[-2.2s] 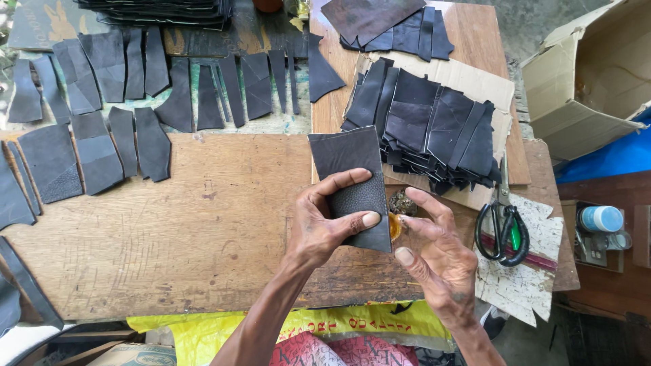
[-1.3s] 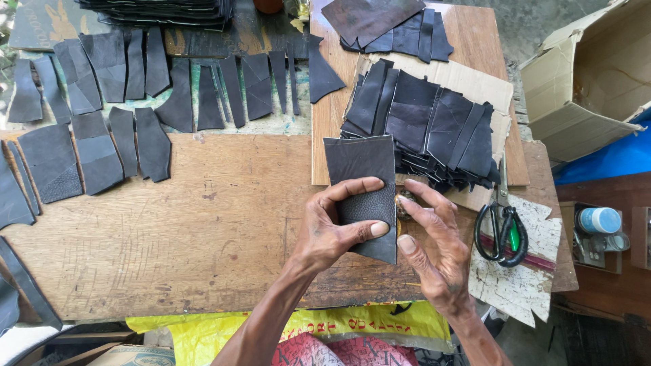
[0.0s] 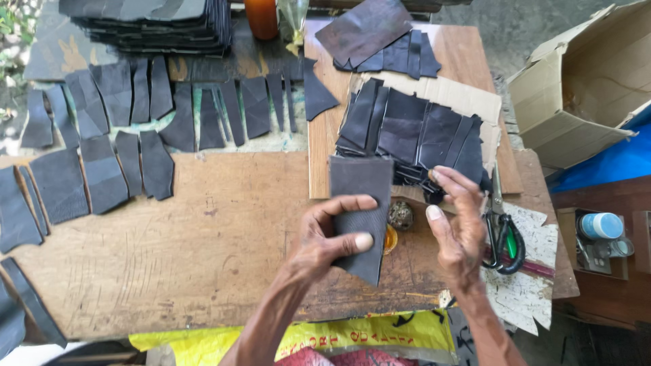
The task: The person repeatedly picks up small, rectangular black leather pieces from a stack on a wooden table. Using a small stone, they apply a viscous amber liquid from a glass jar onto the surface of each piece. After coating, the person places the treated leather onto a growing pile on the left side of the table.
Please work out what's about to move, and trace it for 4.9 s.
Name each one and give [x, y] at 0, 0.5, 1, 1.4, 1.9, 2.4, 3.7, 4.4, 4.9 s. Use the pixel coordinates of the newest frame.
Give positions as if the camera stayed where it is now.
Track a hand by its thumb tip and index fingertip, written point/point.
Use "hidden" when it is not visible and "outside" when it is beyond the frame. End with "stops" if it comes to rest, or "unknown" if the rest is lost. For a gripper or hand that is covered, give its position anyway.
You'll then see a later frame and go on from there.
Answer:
wide black patchwork leather piece: [359, 217] [328, 213] [287, 213] [285, 244] [312, 259] [360, 240] [365, 236] [360, 222] [360, 209]
left hand: [369, 237]/[369, 204] [325, 199]/[272, 154] [274, 208]/[252, 185] [269, 247]/[266, 225] [287, 261]/[281, 237] [347, 264]/[340, 243] [359, 260]/[366, 213] [361, 250]/[360, 200] [370, 243]/[361, 190]
right hand: [426, 215]/[421, 185] [409, 259]/[384, 237] [418, 255]/[393, 244] [418, 250]/[392, 242] [378, 221]/[370, 173] [385, 216]/[421, 144] [401, 227]/[403, 193] [419, 240]/[415, 221] [399, 237]/[398, 200]

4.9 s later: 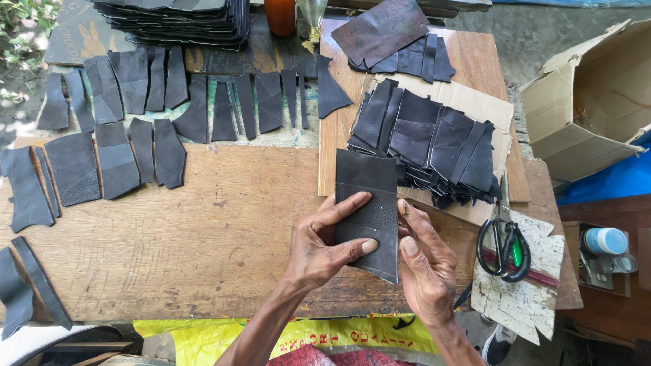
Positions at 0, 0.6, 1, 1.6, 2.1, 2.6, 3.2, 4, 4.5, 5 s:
wide black patchwork leather piece: [367, 213] [362, 207] [377, 229] [353, 199] [352, 192] [353, 190] [347, 186] [347, 187] [360, 195] [357, 194]
left hand: [375, 248]/[369, 195] [371, 239]/[362, 188] [378, 265]/[379, 208] [364, 233]/[356, 186] [368, 232]/[353, 179] [371, 229]/[355, 177] [370, 225]/[349, 173] [366, 222]/[348, 171] [374, 235]/[361, 179] [373, 232]/[358, 178]
right hand: [405, 244]/[405, 207] [409, 256]/[402, 225] [416, 234]/[415, 186] [411, 248]/[398, 238] [408, 251]/[403, 234] [401, 250]/[394, 217] [395, 250]/[391, 221] [381, 256]/[391, 242] [383, 231]/[393, 209] [423, 226]/[417, 217]

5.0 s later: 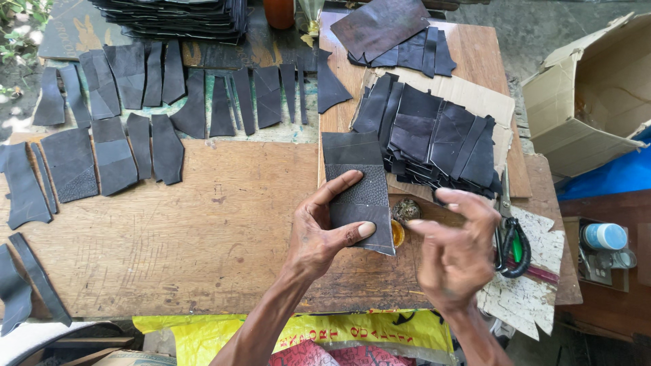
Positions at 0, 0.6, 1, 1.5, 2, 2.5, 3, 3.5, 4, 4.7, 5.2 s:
wide black patchwork leather piece: [358, 191] [356, 187] [354, 186] [344, 178] [333, 168] [357, 237] [115, 235] [103, 253] [88, 250] [81, 251] [81, 251]
left hand: [374, 230]/[359, 175] [374, 226]/[357, 172] [374, 224]/[357, 172] [369, 214]/[347, 165] [362, 205]/[331, 159] [274, 280]/[265, 234] [67, 318]/[49, 319] [75, 326]/[71, 325] [65, 317]/[60, 320] [129, 337]/[128, 325] [365, 183]/[370, 175]
right hand: [424, 224]/[418, 214] [425, 265]/[393, 203] [421, 262]/[390, 202] [416, 272]/[394, 218] [410, 263]/[431, 219] [372, 240]/[388, 185] [386, 204]/[386, 178] [382, 195]/[361, 193] [381, 202]/[359, 198] [384, 233]/[382, 203] [464, 246]/[471, 216]

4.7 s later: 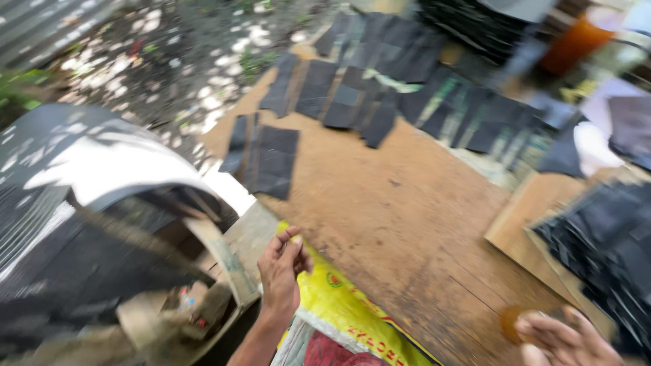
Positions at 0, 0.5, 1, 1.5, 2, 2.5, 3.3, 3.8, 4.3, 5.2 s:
narrow black leather piece: outside outside outside outside outside outside outside [617, 289] [621, 294] outside
left hand: [297, 239]/[299, 231] [597, 275]/[608, 272] outside outside outside outside [590, 295]/[608, 270] [556, 294]/[570, 268] [560, 303]/[576, 276] [591, 320]/[615, 288]
right hand: [541, 334]/[559, 305] outside outside outside outside outside outside/[603, 362] outside outside/[585, 356] outside

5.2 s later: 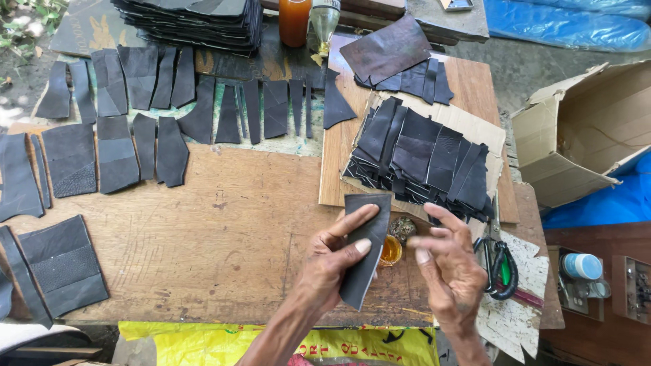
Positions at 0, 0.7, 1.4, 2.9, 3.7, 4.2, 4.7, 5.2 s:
narrow black leather piece: [364, 249] [378, 256] [381, 257] [379, 248] [378, 246] [382, 256] [379, 249] [374, 246]
left hand: [371, 246]/[375, 209] [388, 255]/[390, 215] [389, 256]/[394, 216] [387, 247]/[389, 209] [388, 247]/[385, 206] [388, 260]/[392, 216] [386, 252]/[388, 209] [384, 250]/[382, 204]
right hand: [420, 254]/[414, 246] [411, 248]/[411, 214] [425, 238]/[432, 194] [409, 263]/[412, 222] [417, 263]/[416, 218] [421, 248]/[419, 204] [416, 263]/[414, 217] [411, 282]/[401, 248]

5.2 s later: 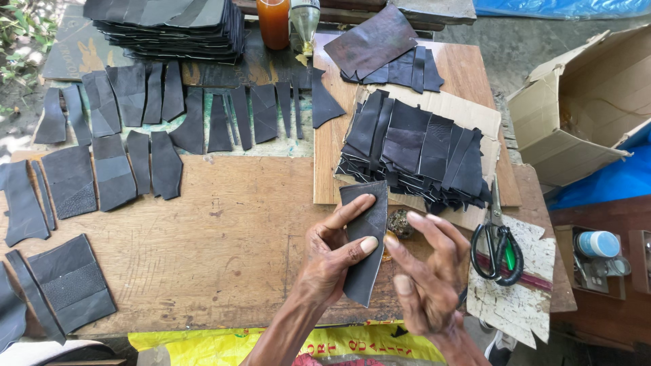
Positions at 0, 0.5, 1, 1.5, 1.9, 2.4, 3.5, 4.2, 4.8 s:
narrow black leather piece: [364, 242] [363, 241] [366, 243] [365, 243] [362, 239] [361, 231] [350, 224] [359, 220] [350, 212]
left hand: [373, 246]/[371, 199] [374, 246]/[368, 199] [375, 249]/[373, 201] [377, 247]/[371, 199] [375, 242]/[368, 196] [378, 241]/[365, 190] [365, 233]/[353, 193] [379, 247]/[359, 185] [371, 238]/[348, 177]
right hand: [400, 276]/[390, 242] [393, 269]/[393, 234] [400, 261]/[393, 222] [395, 271]/[393, 242] [406, 284]/[393, 261] [404, 270]/[387, 226] [414, 266]/[394, 253] [397, 265]/[390, 231] [394, 278]/[385, 250]

